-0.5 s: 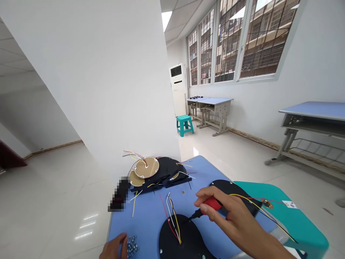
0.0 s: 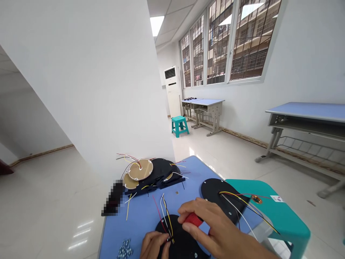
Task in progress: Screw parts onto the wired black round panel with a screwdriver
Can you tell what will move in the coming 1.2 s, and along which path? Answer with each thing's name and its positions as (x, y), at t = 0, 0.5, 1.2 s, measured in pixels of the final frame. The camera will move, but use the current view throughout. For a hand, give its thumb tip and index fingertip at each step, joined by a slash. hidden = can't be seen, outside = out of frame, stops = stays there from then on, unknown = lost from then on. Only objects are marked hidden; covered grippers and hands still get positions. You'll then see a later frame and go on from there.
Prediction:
red and black screwdriver: (190, 221) (194, 222) (173, 206)
right hand: (185, 224)/(180, 221) (185, 218)/(181, 212) (169, 207)/(168, 200)

